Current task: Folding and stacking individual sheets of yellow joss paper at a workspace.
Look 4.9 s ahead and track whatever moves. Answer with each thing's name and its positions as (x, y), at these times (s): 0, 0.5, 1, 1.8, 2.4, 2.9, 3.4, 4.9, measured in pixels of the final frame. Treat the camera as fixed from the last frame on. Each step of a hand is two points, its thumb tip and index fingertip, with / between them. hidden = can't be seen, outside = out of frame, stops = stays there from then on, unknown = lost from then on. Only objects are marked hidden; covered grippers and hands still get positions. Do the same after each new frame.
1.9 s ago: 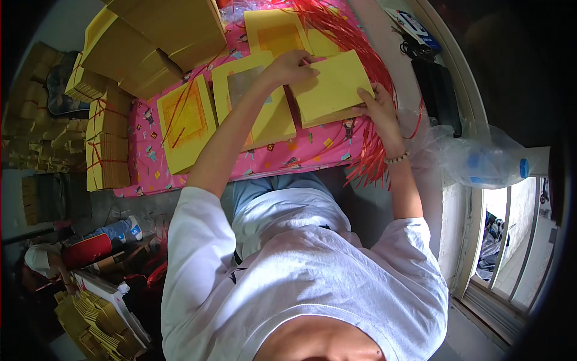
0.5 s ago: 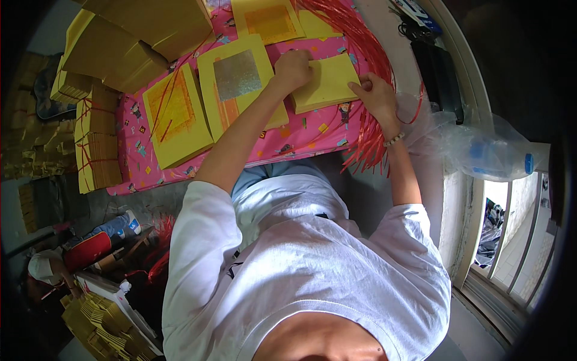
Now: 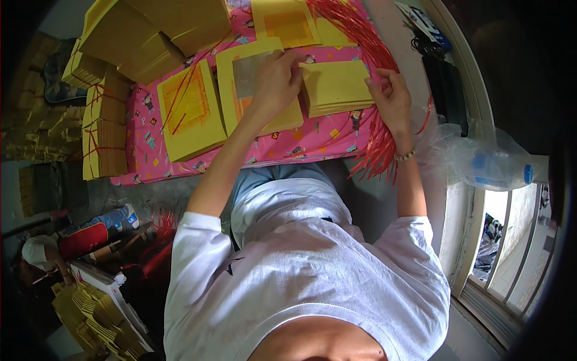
yellow joss paper with silver foil: (251, 87) (251, 87) (253, 88) (254, 86) (249, 81) (263, 85) (267, 80) (287, 92)
left hand: (300, 73)/(301, 61) (256, 132)/(253, 118) (248, 136)/(246, 125) (246, 129)/(243, 125) (258, 119)/(259, 106) (243, 108)/(245, 90) (254, 98)/(235, 69) (273, 84)/(279, 79)
right hand: (370, 81)/(380, 74) (290, 126)/(289, 112) (289, 117)/(292, 113) (288, 110)/(292, 105) (281, 105)/(289, 99) (273, 106)/(284, 59) (271, 115)/(273, 76) (294, 93)/(295, 74)

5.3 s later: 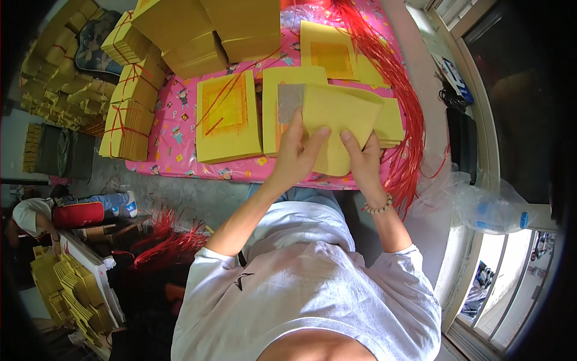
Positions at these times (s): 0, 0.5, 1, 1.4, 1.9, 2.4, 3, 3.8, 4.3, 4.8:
yellow joss paper with silver foil: (337, 126) (338, 132) (337, 131) (333, 131) (328, 131) (327, 121) (321, 136) (316, 139) (315, 138) (308, 132)
left hand: (327, 128)/(323, 107) (328, 134)/(323, 114) (326, 132)/(322, 114) (322, 126)/(319, 109) (317, 117)/(319, 103) (319, 108)/(323, 104) (312, 127)/(310, 109) (306, 130)/(304, 112) (307, 130)/(304, 110) (301, 126)/(297, 111)
right hand: (341, 132)/(344, 117) (341, 137)/(342, 122) (341, 135)/(342, 121) (342, 131)/(341, 119) (336, 120)/(332, 115) (337, 108)/(331, 107) (344, 111)/(334, 111) (333, 133)/(329, 131) (328, 151)/(324, 146) (327, 164)/(323, 158)

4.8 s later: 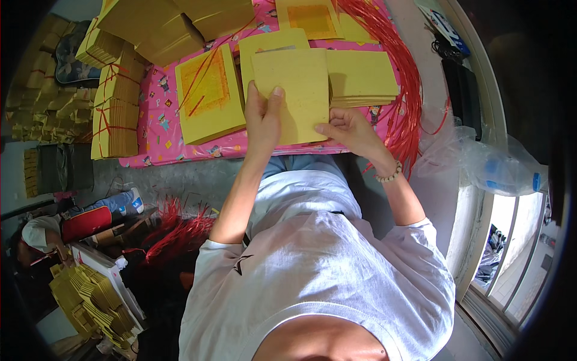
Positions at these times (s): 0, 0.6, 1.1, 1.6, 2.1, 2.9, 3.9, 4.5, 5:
yellow joss paper with silver foil: (291, 96) (317, 116) (335, 146) (374, 74) (365, 74) (364, 79) (352, 67) stops
yellow joss paper with silver foil: (263, 45) (263, 45) (263, 45) (263, 45) (263, 45) (263, 45) (263, 45) (277, 75) (277, 74)
left hand: (283, 90)/(277, 75) (296, 108)/(294, 94) (312, 130)/(307, 118) (345, 62)/(338, 54) (347, 62)/(340, 56) (342, 69)/(339, 61) (281, 114)/(280, 98) (266, 122)/(264, 112) (268, 116)/(264, 113)
right hand: (318, 127)/(314, 121) (338, 105)/(334, 103) (355, 125)/(351, 121) (394, 75)/(391, 74) (387, 79)/(385, 80) (384, 83)/(390, 84) (336, 97)/(336, 86) (307, 111)/(310, 105) (305, 105)/(314, 103)

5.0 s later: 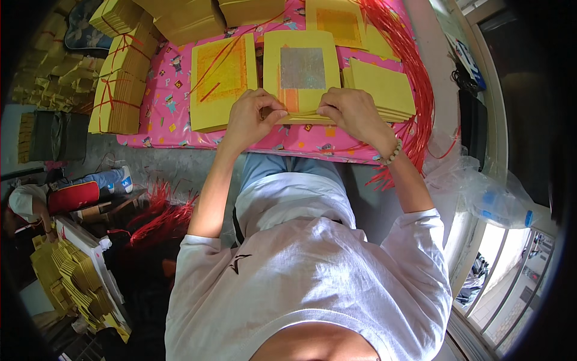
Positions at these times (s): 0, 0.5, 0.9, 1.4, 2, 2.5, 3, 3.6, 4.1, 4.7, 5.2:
yellow joss paper with silver foil: (302, 74) (303, 73) (303, 66) (317, 74) (329, 74) (328, 83) (332, 86) (340, 98) (331, 89) (329, 85) (335, 97)
left hand: (283, 115)/(279, 111) (287, 116)/(281, 109) (285, 92)/(290, 80) (291, 98)/(296, 80) (309, 82)/(304, 56) (317, 69)/(318, 54) (324, 76)/(327, 60) (326, 89)/(325, 72) (322, 70)/(325, 64) (320, 68)/(322, 63) (316, 89)/(300, 60)
right hand: (323, 110)/(332, 109) (324, 108)/(329, 106) (330, 87)/(344, 64) (313, 113)/(324, 67) (326, 89)/(334, 65) (339, 83)/(334, 71) (340, 94)/(342, 70) (343, 105)/(346, 82) (340, 82)/(333, 74) (339, 78)/(332, 70) (346, 95)/(343, 80)

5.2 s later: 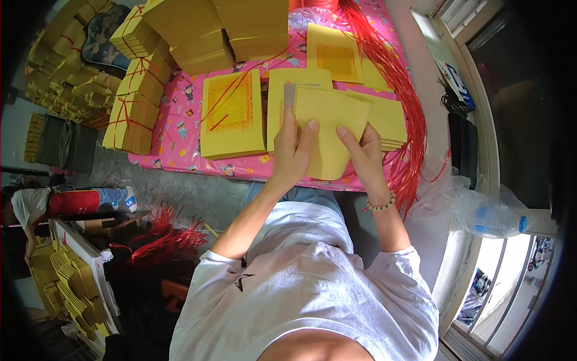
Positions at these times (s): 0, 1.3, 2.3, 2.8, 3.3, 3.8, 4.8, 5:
yellow joss paper with silver foil: (329, 130) (316, 142) (313, 129) (316, 127) (317, 124) (329, 150) (372, 118) (372, 119)
left hand: (313, 123)/(299, 97) (307, 127)/(306, 108) (304, 111)/(308, 105) (307, 110)/(310, 102) (308, 109)/(308, 99) (321, 132)/(320, 122) (353, 104)/(345, 91) (352, 104)/(346, 91)
right hand: (339, 128)/(337, 115) (345, 122)/(338, 124) (327, 139)/(324, 143) (328, 152)/(323, 153) (338, 156)/(331, 157) (356, 145)/(349, 143) (398, 127)/(398, 128) (397, 127)/(397, 127)

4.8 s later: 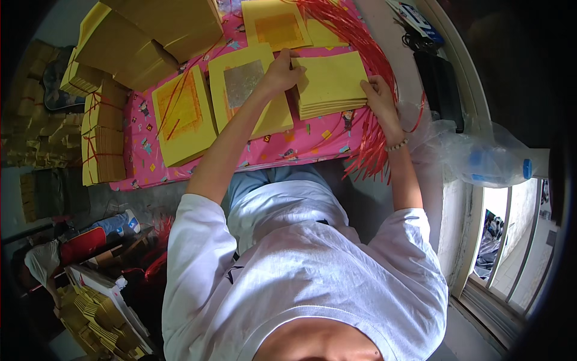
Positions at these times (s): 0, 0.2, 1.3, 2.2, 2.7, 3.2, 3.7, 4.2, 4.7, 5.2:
yellow joss paper with silver foil: (246, 90) (246, 90) (246, 90) (246, 90) (244, 93) (244, 92) (245, 91) (244, 92) (238, 78) (239, 88)
left hand: (305, 69)/(294, 58) (304, 70)/(295, 58) (300, 71)/(303, 57) (242, 140)/(238, 125) (240, 136)/(238, 129) (240, 131)/(238, 129) (240, 131)/(238, 129) (243, 133)/(238, 130) (226, 110)/(225, 96) (227, 114)/(229, 97)
right hand: (362, 80)/(363, 81) (361, 81)/(361, 82) (358, 84)/(364, 79) (275, 130)/(270, 119) (270, 124)/(273, 120) (270, 121)/(273, 118) (270, 120)/(274, 118) (268, 120)/(273, 117) (255, 102)/(264, 64) (243, 125)/(252, 71)

